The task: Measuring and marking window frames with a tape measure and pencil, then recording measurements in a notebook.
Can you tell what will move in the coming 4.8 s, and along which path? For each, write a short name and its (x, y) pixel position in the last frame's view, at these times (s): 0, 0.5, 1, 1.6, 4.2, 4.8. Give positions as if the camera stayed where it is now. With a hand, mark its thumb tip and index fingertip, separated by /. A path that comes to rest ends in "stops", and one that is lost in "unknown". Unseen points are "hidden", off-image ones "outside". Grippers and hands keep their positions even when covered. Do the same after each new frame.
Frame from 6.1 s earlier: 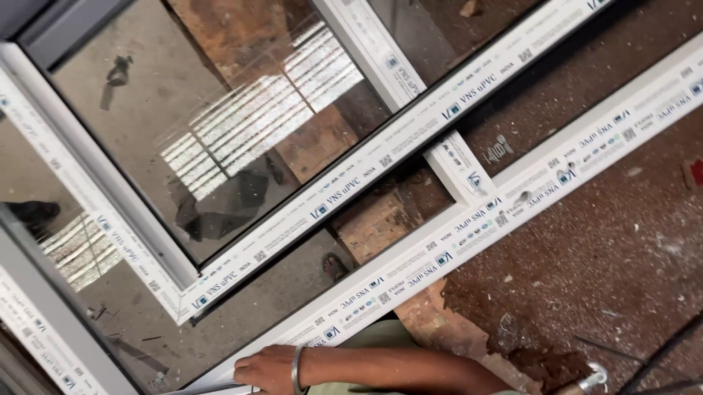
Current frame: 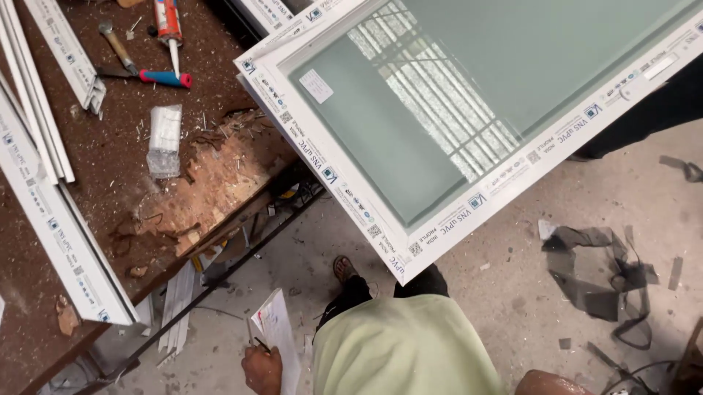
lined paper notebook: (277, 335) (285, 301) (287, 305) (276, 311) hidden hidden
pen with orange cap: (261, 345) (270, 311) (272, 314) (263, 318) hidden hidden
left hand: (276, 349)/(269, 351) (281, 319)/(273, 321) (281, 321)/(273, 323) (272, 325)/(265, 326) unknown

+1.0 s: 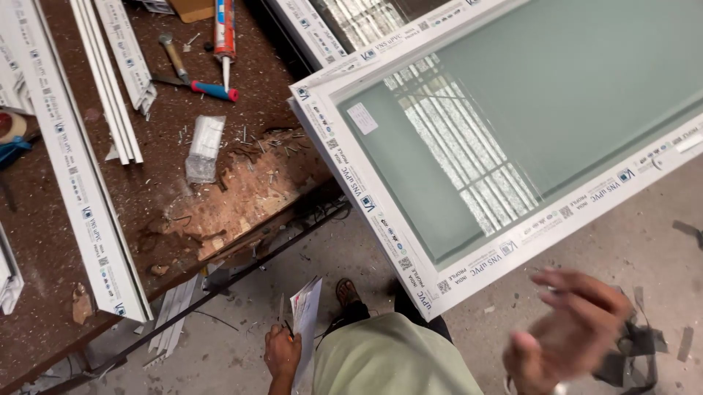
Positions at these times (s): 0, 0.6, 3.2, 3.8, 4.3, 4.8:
lined paper notebook: (305, 320) (293, 325) hidden hidden (254, 130) (297, 85)
pen with orange cap: (289, 328) (278, 331) hidden hidden (258, 121) (218, 96)
right hand: (508, 285)/(535, 259) (388, 264)/(411, 214) (371, 223)/(389, 205) (378, 225)/(390, 210) (345, 238)/(369, 222) (340, 232)/(372, 206)

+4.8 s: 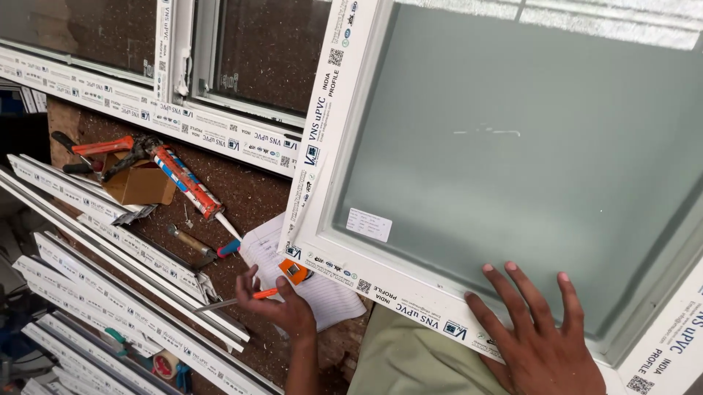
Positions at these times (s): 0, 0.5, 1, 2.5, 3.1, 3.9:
pen with orange cap: (239, 300) (316, 257) (324, 233) (322, 244) stops
left hand: (284, 271)/(248, 268) (338, 274)/(327, 254) (348, 251)/(341, 237) (345, 254)/(342, 244) (342, 250)/(338, 242) (343, 244)/(341, 238)
right hand: (467, 352)/(473, 292) (476, 332)/(482, 283) (475, 316)/(481, 281) unknown

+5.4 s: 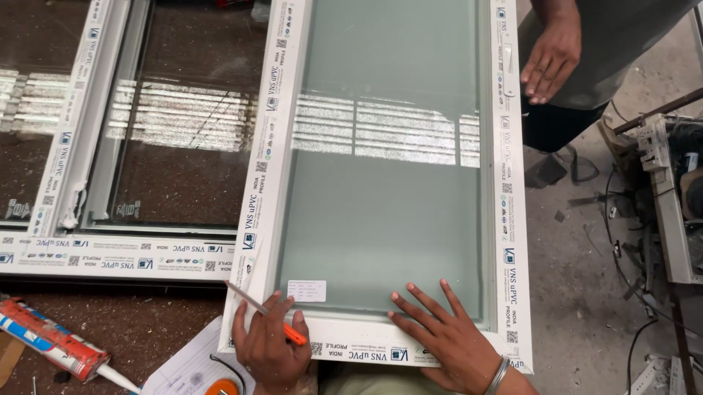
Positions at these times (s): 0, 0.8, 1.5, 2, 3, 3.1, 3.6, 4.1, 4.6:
pen with orange cap: (267, 313) (258, 313) (262, 365) outside outside outside outside outside outside
orange tape measure: (223, 388) (223, 388) (223, 388) (223, 388) outside outside outside outside outside
left hand: (296, 311)/(287, 302) (296, 310)/(286, 305) (291, 365)/(282, 366) outside outside outside outside outside outside
right hand: (415, 371)/(384, 315) (382, 363)/(393, 307) (370, 361)/(389, 314) (373, 347)/(394, 319) (362, 356)/(382, 312) (365, 355)/(382, 310) (366, 343)/(385, 312) (329, 385)/(322, 370) outside

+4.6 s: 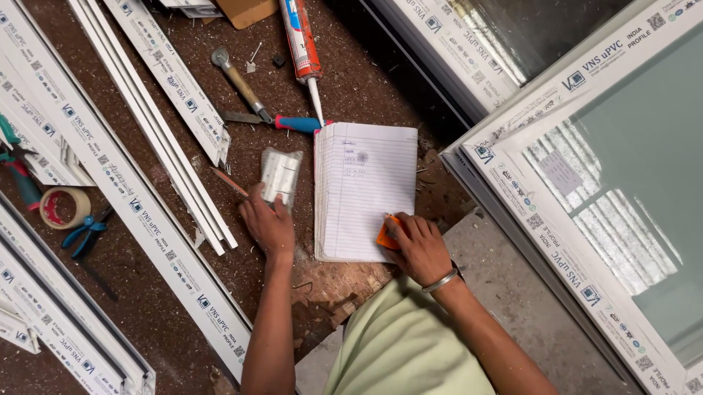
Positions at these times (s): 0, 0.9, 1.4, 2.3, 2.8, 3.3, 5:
pen with orange cap: (236, 188) (356, 219) (346, 224) (340, 226) (343, 225) (340, 224) hidden
orange tape measure: (390, 233) (466, 272) (450, 265) (448, 268) (443, 268) (445, 270) (600, 380)
bubble-wrapped white packet: (279, 184) (274, 203) stops
left hand: (282, 200)/(264, 186) (363, 197)/(360, 191) (356, 198)/(353, 195) (346, 199)/(343, 198) (353, 200)/(350, 196) (345, 201)/(342, 197) unknown
right hand: (389, 252)/(390, 219) (468, 282)/(452, 237) (450, 277)/(434, 241) (446, 283)/(436, 241) (444, 282)/(434, 242) (445, 283)/(436, 242) (610, 375)/(623, 368)

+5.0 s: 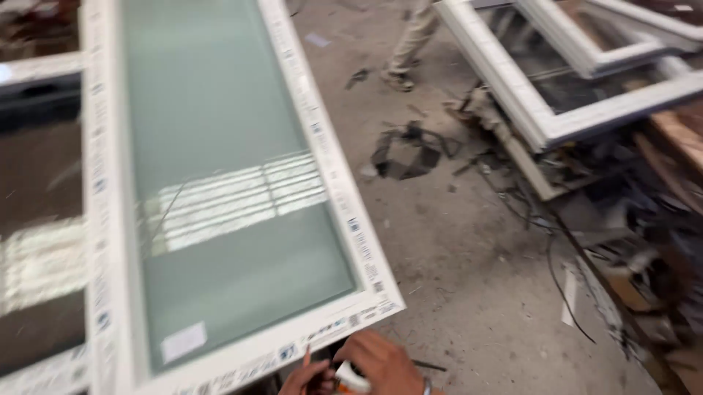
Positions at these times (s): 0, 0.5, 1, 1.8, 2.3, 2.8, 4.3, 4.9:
pen with orange cap: hidden hidden hidden (252, 346) (252, 343) (249, 355) (244, 352) (237, 364)
orange tape measure: (351, 380) (435, 290) (422, 291) (452, 269) (438, 269) (410, 275) (400, 268) (403, 274)
right hand: (338, 384)/(344, 349) (401, 295)/(411, 287) (392, 294)/(403, 289) (430, 277)/(441, 274) (417, 279)/(428, 273) (384, 282)/(398, 272) (377, 275)/(388, 265) (375, 283)/(384, 272)

